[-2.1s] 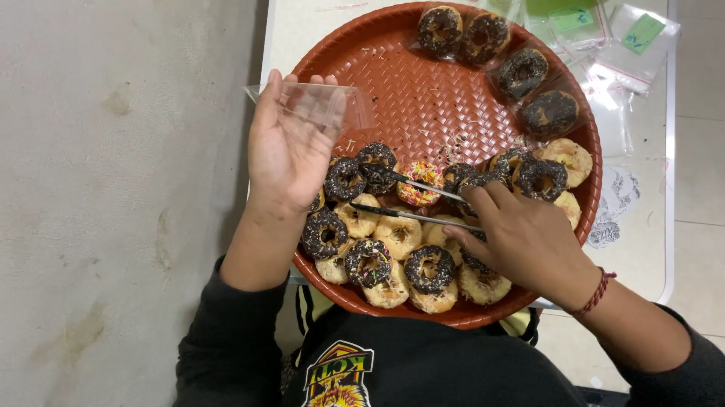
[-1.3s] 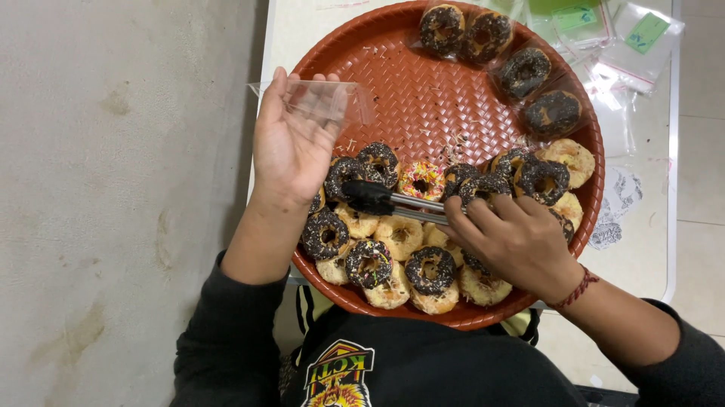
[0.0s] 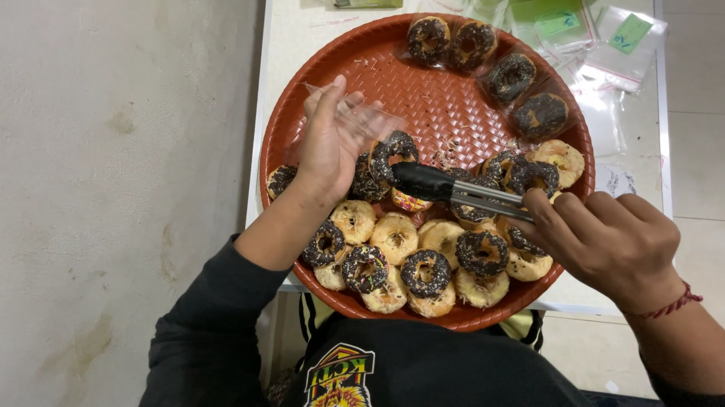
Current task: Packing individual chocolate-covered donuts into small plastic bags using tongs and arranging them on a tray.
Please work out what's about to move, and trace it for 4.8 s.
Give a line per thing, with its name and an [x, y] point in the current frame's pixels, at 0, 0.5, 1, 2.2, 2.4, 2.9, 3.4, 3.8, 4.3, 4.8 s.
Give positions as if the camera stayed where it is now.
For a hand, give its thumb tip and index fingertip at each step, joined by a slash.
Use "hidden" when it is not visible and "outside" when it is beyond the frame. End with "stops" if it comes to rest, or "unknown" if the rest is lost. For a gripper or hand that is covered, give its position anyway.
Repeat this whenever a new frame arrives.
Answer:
metal tongs with black tips: [476, 197] [477, 185] [474, 177] [477, 171] [478, 172] [484, 166] stops
small clear plastic bag: [360, 116] [362, 121] [369, 116] [386, 108] [388, 109] [393, 100] [388, 103] [389, 101] [386, 98] [392, 94]
chocolate sprinkle donut: [393, 157] [395, 145] [392, 139] [401, 129] [403, 130] [410, 122] [405, 117] [402, 116] [399, 111] [402, 104]
left hand: [340, 82]/[337, 86] [351, 88]/[348, 88] [358, 95]/[366, 83] [380, 99]/[392, 104] [388, 113]/[395, 105] [389, 122]/[382, 91] [392, 114]/[390, 103] [396, 119]/[388, 114] [392, 112]/[387, 107] [393, 109]/[385, 94]
right hand: [508, 210]/[534, 199] [504, 203]/[532, 192] [500, 198]/[522, 178] [501, 186]/[527, 175] [502, 185]/[530, 176] [507, 179]/[531, 169] [503, 179]/[528, 162] [508, 179]/[538, 172] [506, 181]/[536, 170] [510, 195]/[524, 177]

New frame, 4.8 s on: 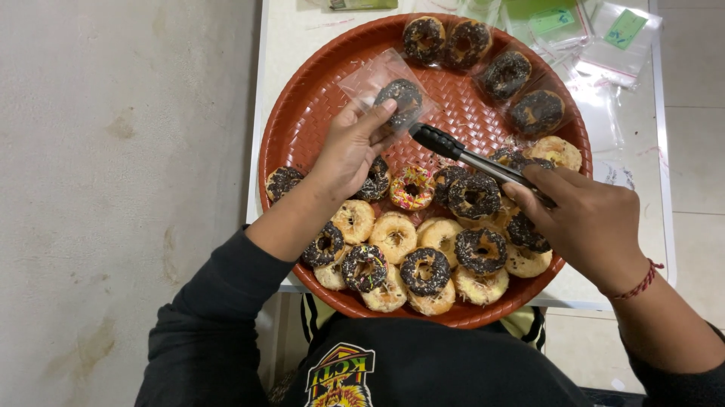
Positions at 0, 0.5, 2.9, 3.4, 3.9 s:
metal tongs with black tips: [483, 165] [484, 165] [521, 157] [511, 166] [515, 126]
small clear plastic bag: [389, 93] [390, 94] [378, 40] stops
chocolate sprinkle donut: [399, 103] [399, 103] [378, 40] stops
right hand: [508, 192]/[522, 173] [510, 194]/[521, 174] [538, 199]/[552, 180] [529, 206]/[550, 179] [523, 153]/[545, 122]

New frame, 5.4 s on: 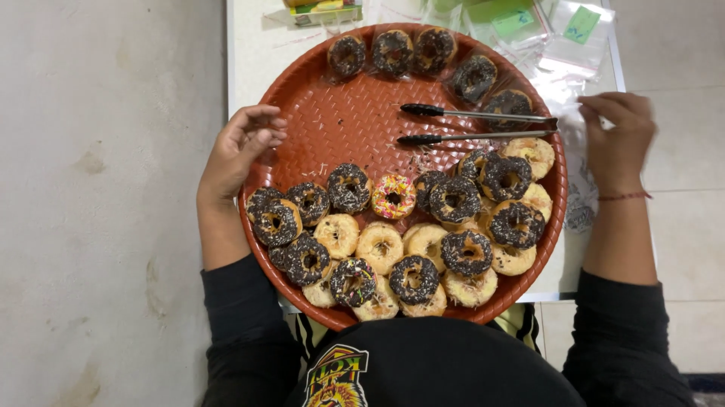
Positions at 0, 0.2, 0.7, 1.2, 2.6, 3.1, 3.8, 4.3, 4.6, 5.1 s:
small clear plastic bag: [572, 104] [618, 93] [424, 136] [407, 185] [353, 140] [359, 154] [382, 161] [412, 181] [409, 190] [404, 181]
thin plastic peel strip: hidden hidden hidden hidden [439, 157] [599, 130] hidden hidden hidden hidden
left hand: [269, 132]/[276, 113] [246, 136]/[245, 116] [400, 189]/[401, 151] [397, 176]/[419, 177] [345, 150]/[351, 138] [366, 164]/[361, 148] [383, 173]/[378, 143] [410, 200]/[412, 157] [414, 206]/[416, 174] [393, 168]/[396, 148]
right hand: [580, 105]/[581, 99] [630, 89]/[633, 84] [411, 187]/[408, 180] [458, 160]/[437, 129] [456, 159]/[450, 159] [626, 114]/[635, 110] [596, 90]/[610, 93] [437, 198]/[429, 169] [434, 192]/[429, 186] [420, 175]/[435, 193]

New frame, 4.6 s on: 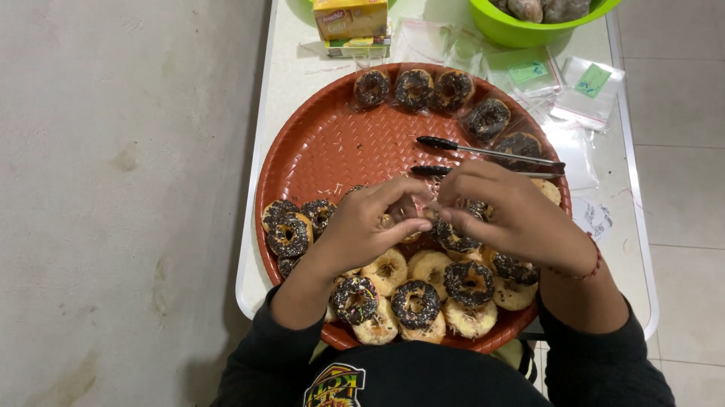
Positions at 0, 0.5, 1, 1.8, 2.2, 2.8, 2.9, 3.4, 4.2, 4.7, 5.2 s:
small clear plastic bag: [421, 211] [417, 203] [398, 209] [417, 180] [428, 172] [411, 170] [408, 164] [414, 158] [413, 184] [389, 176] [363, 159]
left hand: [424, 227]/[429, 198] [408, 190]/[412, 172] [397, 185]/[401, 181] [393, 176]/[402, 158] [420, 209]/[423, 166] [422, 196]/[429, 166] [420, 195]/[434, 167] [432, 212]/[450, 184] [383, 176]/[364, 128] [366, 161]/[367, 137] [332, 153]/[327, 128]
right hand: [444, 216]/[440, 209] [433, 198]/[446, 216] [426, 235]/[403, 208] [423, 198]/[426, 191] [417, 208]/[412, 193] [408, 219]/[399, 193] [408, 218]/[403, 192] [407, 217]/[401, 176] [395, 247]/[375, 174] [401, 243]/[377, 180] [509, 172]/[500, 142]

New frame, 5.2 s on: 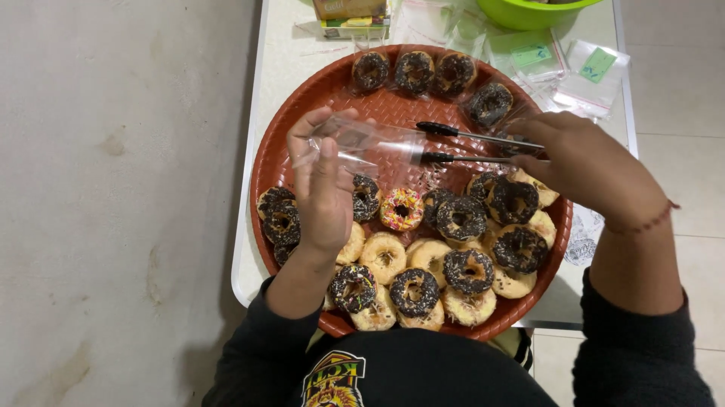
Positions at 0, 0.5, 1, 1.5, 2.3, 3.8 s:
metal tongs with black tips: [489, 148] [482, 146] [463, 152] [435, 165] [431, 165] [477, 139]
small clear plastic bag: [365, 147] [356, 143] [353, 143] stops
chocolate sprinkle donut: [362, 198] [362, 198] [362, 198] [362, 198] [356, 194] [384, 133]
left hand: [332, 141]/[327, 114] [322, 143]/[317, 113] [317, 145]/[312, 114] [310, 144]/[303, 113] [311, 142]/[303, 112] [315, 139]/[308, 111]
right hand: [513, 162]/[504, 130] [489, 163]/[485, 133] [466, 173]/[462, 142] [437, 171]/[432, 162] [432, 172]/[429, 169] [470, 145]/[492, 121]

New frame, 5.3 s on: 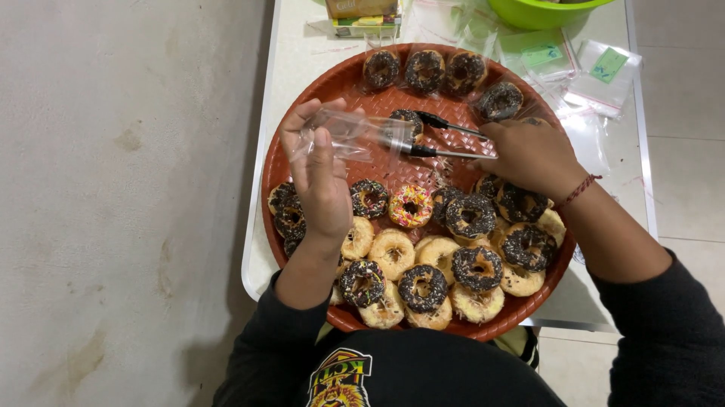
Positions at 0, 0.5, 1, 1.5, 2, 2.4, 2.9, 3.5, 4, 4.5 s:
small clear plastic bag: [358, 135] [288, 117] [364, 93] [389, 108] [399, 109] [398, 112] [407, 99] [410, 100] [409, 104] [402, 100]
chocolate sprinkle donut: [402, 130] [419, 118] [422, 128] [424, 125] [432, 121] [432, 121] [439, 111] [436, 115] [434, 115] [424, 110]
left hand: [324, 133]/[317, 105] [244, 108]/[245, 73] [345, 77]/[339, 57] [376, 93]/[374, 72] [386, 98]/[393, 82] [378, 103]/[369, 62] [383, 109]/[375, 45] [396, 113]/[392, 80] [419, 117]/[394, 81] [408, 109]/[386, 79]
right hand: [475, 166]/[485, 136] [495, 171]/[500, 133] [492, 185]/[497, 145] [490, 186]/[494, 144] [494, 179]/[503, 141] [496, 175]/[506, 137] [498, 169]/[513, 134] stops

